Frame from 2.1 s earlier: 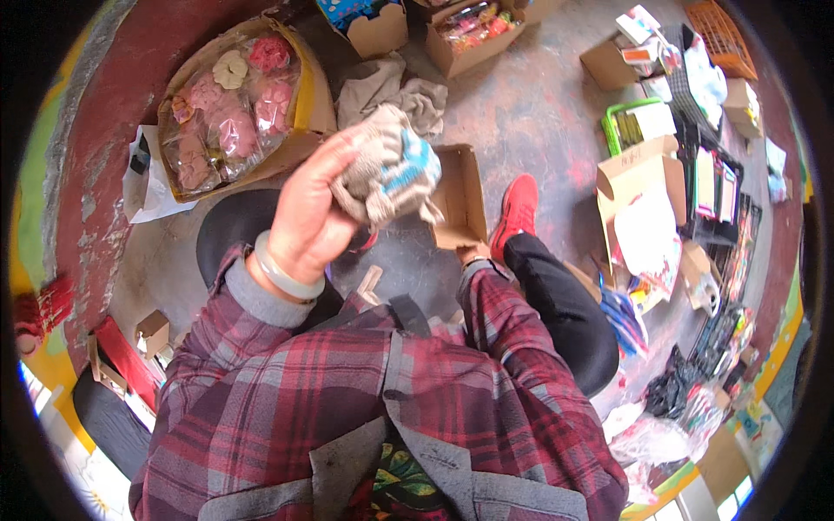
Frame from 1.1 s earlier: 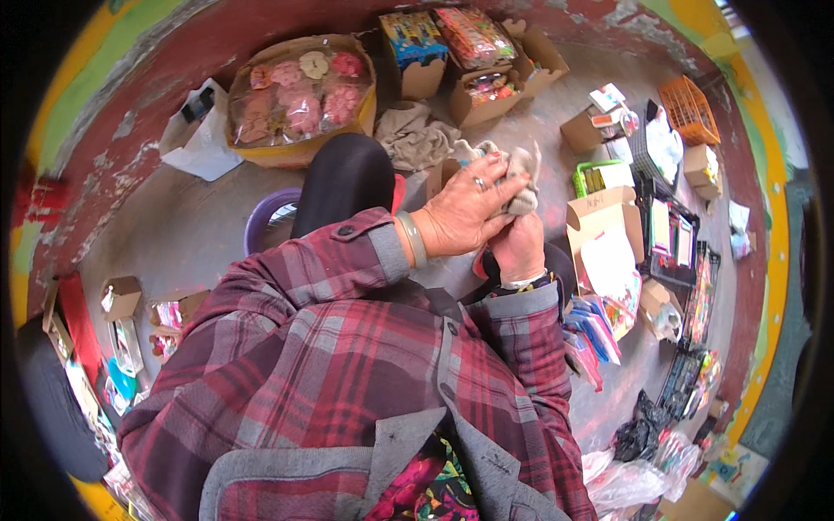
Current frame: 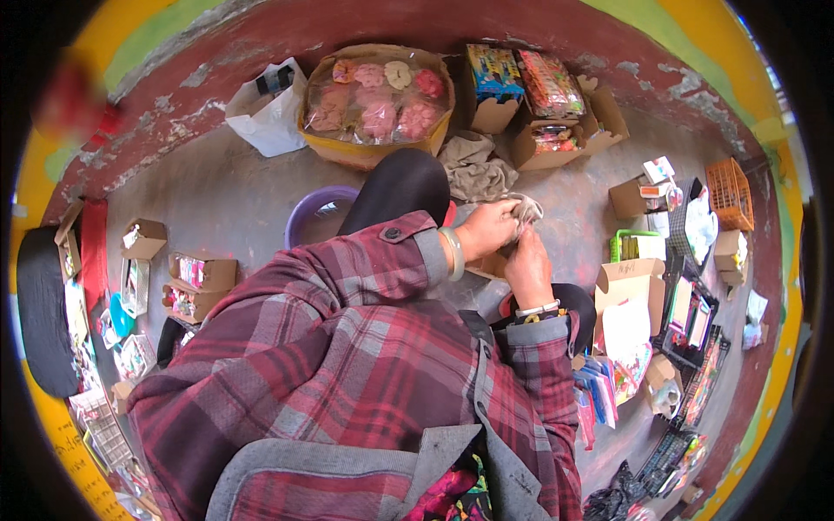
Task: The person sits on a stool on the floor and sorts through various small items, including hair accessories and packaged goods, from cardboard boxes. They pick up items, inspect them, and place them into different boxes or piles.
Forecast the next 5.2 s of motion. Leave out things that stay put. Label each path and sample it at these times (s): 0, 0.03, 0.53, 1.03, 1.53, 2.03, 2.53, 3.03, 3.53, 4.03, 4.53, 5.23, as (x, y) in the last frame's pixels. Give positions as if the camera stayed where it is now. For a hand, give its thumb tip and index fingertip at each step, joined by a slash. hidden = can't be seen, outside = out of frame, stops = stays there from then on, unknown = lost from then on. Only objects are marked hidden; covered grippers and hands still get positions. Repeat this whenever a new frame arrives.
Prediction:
beige cloth with blue stripes: (524, 210) (521, 207) (491, 209) (508, 199) (582, 258) (579, 266) (570, 257) (570, 265) (578, 277) (567, 245) (568, 280) (571, 309)
pink hair flower in clear packet: (525, 228) (523, 224) (461, 96) hidden hidden hidden (409, 112) (425, 100) (435, 83) (438, 101) stops
left hand: (515, 219)/(527, 204) (509, 214)/(520, 201) (484, 196)/(492, 196) (491, 178)/(509, 178) (519, 191)/(532, 188) (409, 134)/(393, 138) (427, 128)/(414, 120) (430, 98)/(422, 94) (448, 94)/(445, 97) (548, 211)/(573, 237) (542, 237)/(566, 258) (574, 281)/(588, 286)
right hand: (517, 241)/(523, 220) (514, 242)/(520, 222) (480, 100)/(477, 88) (564, 222)/(558, 213) (614, 264)/(613, 248) (618, 263)/(609, 246) (604, 252)/(600, 238) (603, 261)/(599, 244) (608, 277)/(607, 261) (584, 259)/(599, 231) (628, 270)/(636, 252) (645, 206)/(638, 194)

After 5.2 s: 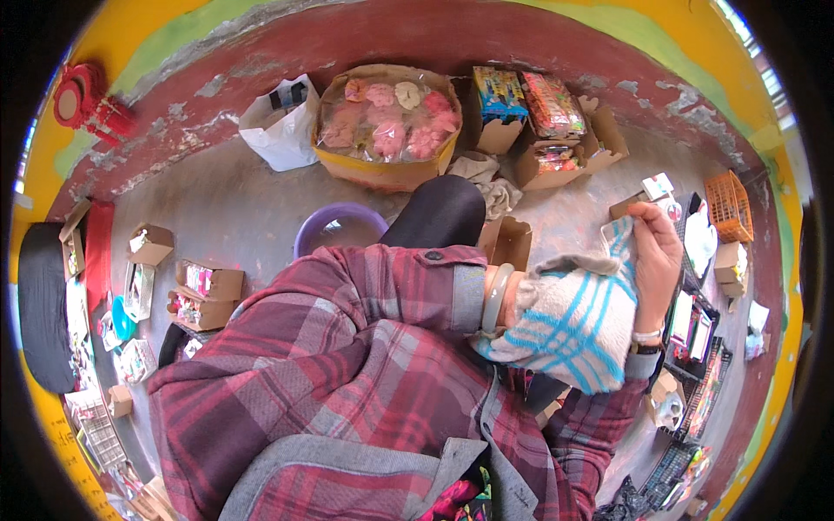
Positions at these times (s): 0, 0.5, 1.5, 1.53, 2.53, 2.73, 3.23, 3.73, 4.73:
beige cloth with blue stripes: (573, 317) (566, 263) (561, 282) (560, 282) (540, 295) (541, 297) (518, 271) (491, 227) (540, 219)
brown hair tie with green and white beads: hidden hidden hidden hidden (588, 367) (570, 329) (538, 293) (566, 297) (507, 264)
left hand: (576, 290)/(589, 296) (578, 287)/(592, 267) (573, 310)/(592, 302) (573, 310)/(592, 302) (559, 324)/(567, 312) (572, 340)/(575, 331) (557, 282)/(554, 271) (516, 185)/(521, 196) (561, 247)/(569, 234)
right hand: (640, 215)/(633, 205) (634, 312)/(628, 300) (526, 377)/(529, 381) (525, 377)/(528, 381) (620, 364)/(610, 359) (600, 325)/(584, 323) (556, 299)/(552, 286) (576, 297)/(569, 286) (593, 359)/(589, 353)

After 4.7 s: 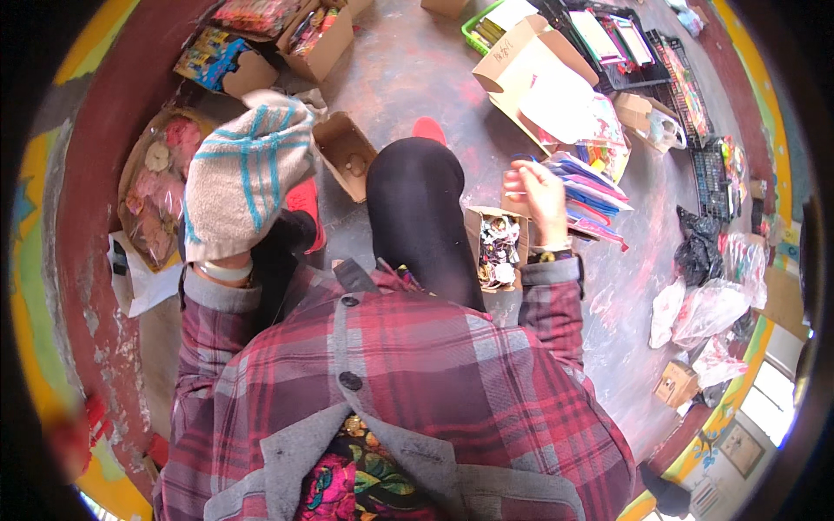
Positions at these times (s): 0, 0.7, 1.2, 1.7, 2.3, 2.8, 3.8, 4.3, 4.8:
beige cloth with blue stripes: (248, 172) (280, 143) (263, 162) (303, 215) (306, 259) (314, 259) (239, 222) (246, 234) (271, 223)
cream looped hair tie: hidden hidden (515, 150) (468, 174) (400, 187) (398, 188) (376, 141) (355, 176) (355, 176)
left hand: (304, 156)/(302, 130) (319, 143)/(321, 120) (318, 139)/(318, 108) (360, 220)/(351, 168) (366, 260)/(352, 230) (368, 257)/(362, 218) (265, 187)/(263, 180) (267, 205)/(274, 194) (216, 180)/(214, 156)
right hand: (523, 168)/(513, 164) (444, 210)/(445, 209) (525, 156)/(523, 153) (437, 210)/(429, 224) (385, 217)/(380, 216) (386, 209)/(366, 194) (367, 151)/(363, 140) (521, 182)/(508, 167) (520, 247)/(520, 242)

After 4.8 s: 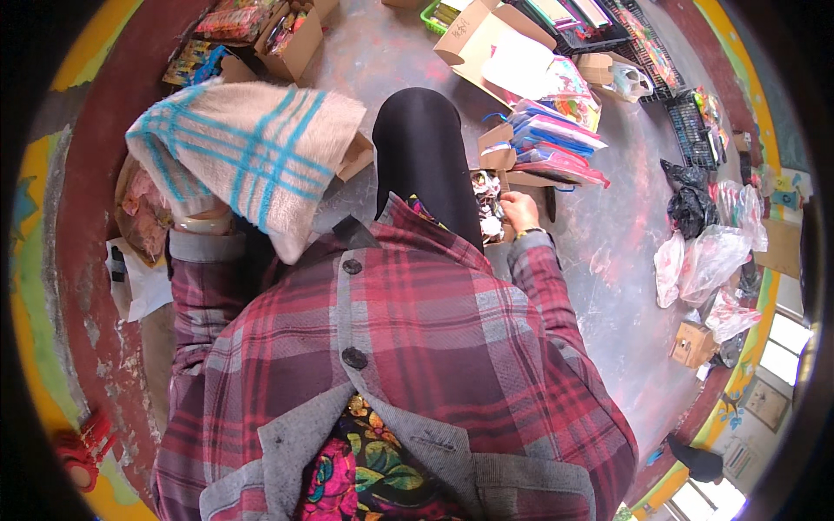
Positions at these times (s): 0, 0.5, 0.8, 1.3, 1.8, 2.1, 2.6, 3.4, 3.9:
beige cloth with blue stripes: (250, 152) (263, 149) (261, 151) (272, 158) (293, 168) (290, 173) (307, 176) (290, 177) (288, 174)
mint braided hair tie: hidden hidden (495, 187) (532, 178) (446, 120) (364, 143) (377, 134) (375, 137) (387, 129)
left hand: (205, 115)/(205, 98) (322, 147)/(322, 104) (310, 151)/(327, 120) (311, 162)/(340, 135) (341, 152)/(347, 129) (344, 168)/(351, 137) (347, 163)/(339, 142) (318, 133)/(319, 145) (288, 130)/(303, 141)
right hand: (502, 202)/(502, 198) (484, 184)/(491, 182) (498, 189)/(498, 188) (542, 176)/(534, 166) (396, 109)/(387, 128) (334, 131)/(331, 149) (338, 128)/(346, 122) (343, 127)/(335, 136) (352, 121)/(351, 138)

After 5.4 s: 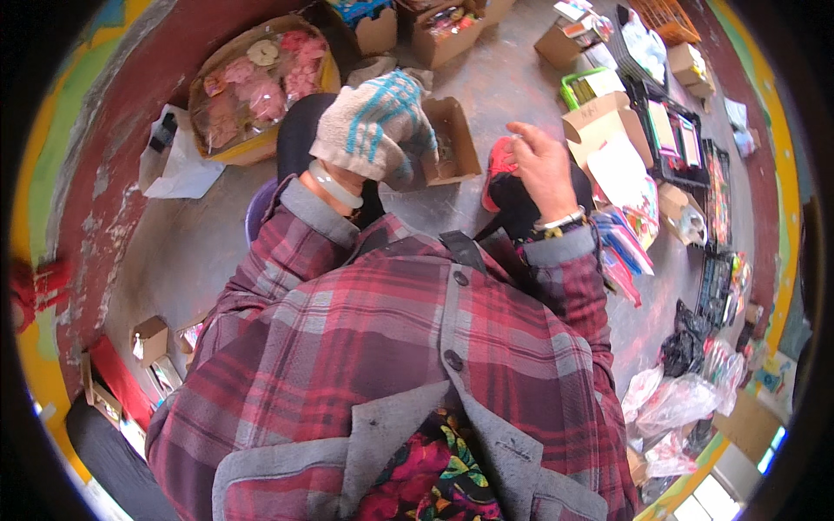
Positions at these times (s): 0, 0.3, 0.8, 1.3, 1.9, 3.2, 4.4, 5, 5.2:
beige cloth with blue stripes: (374, 126) (391, 126) (458, 144) (455, 143) (463, 145) (469, 154) (464, 160) (456, 157) (445, 144)
bunch of pink, lilac and black hair ties: hidden hidden (543, 258) (543, 259) (554, 279) (579, 278) (535, 138) (527, 140) (558, 159)
left hand: (407, 127)/(415, 115) (405, 142)/(418, 121) (487, 173)/(525, 171) (477, 169)/(519, 170) (494, 161)/(514, 143) (507, 153)/(520, 147) (504, 159)/(510, 145) (495, 137)/(489, 144) (471, 112)/(478, 120)
right hand: (515, 139)/(508, 128) (619, 245)/(614, 236) (541, 268)/(551, 261) (540, 268)/(543, 271) (570, 278)/(565, 271) (581, 282)/(583, 270) (526, 139)/(539, 125) (526, 142)/(531, 123) (558, 168)/(555, 143)

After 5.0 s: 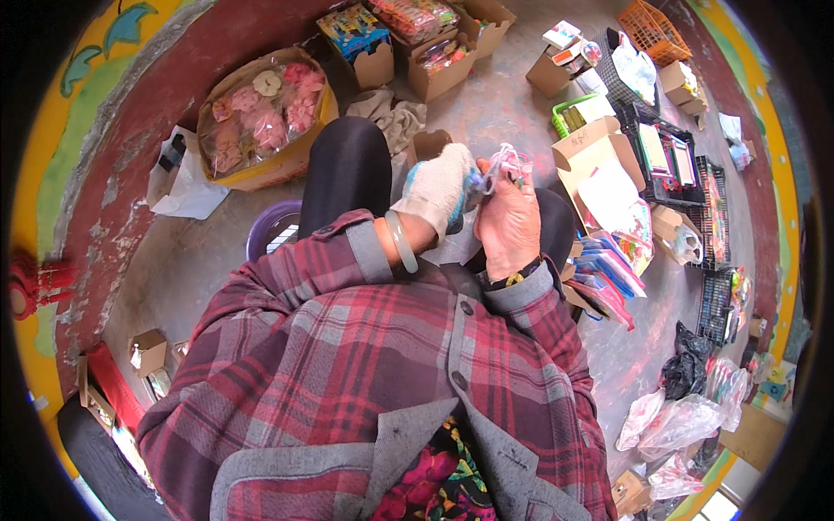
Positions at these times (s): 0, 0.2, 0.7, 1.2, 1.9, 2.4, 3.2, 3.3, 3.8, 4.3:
beige cloth with blue stripes: (439, 188) (427, 175) (457, 188) (430, 165) (397, 149) (334, 137) (409, 138) (415, 143) (415, 169) (418, 175)
bunch of pink, lilac and black hair ties: (503, 169) (527, 185) (506, 206) (493, 210) (490, 206) (443, 171) (462, 193) stops
pink and white hair tie: hidden hidden hidden hidden hidden hidden hidden hidden (523, 313) (542, 320)
left hand: (476, 168)/(471, 175) (452, 144)/(458, 152) (497, 196)/(520, 175) (461, 144)/(467, 144) (403, 112)/(424, 114) (328, 101)/(352, 96) (440, 126)/(441, 110) (454, 155)/(456, 127) (437, 178)/(457, 157) (456, 186)/(480, 178)
right hand: (502, 171)/(508, 153) (529, 194)/(528, 171) (510, 196)/(508, 181) (502, 206)/(498, 208) (493, 197)/(491, 204) (461, 158)/(467, 159) (566, 313)/(563, 310) (540, 317)/(539, 313) (514, 313)/(524, 311) (546, 323)/(548, 310)

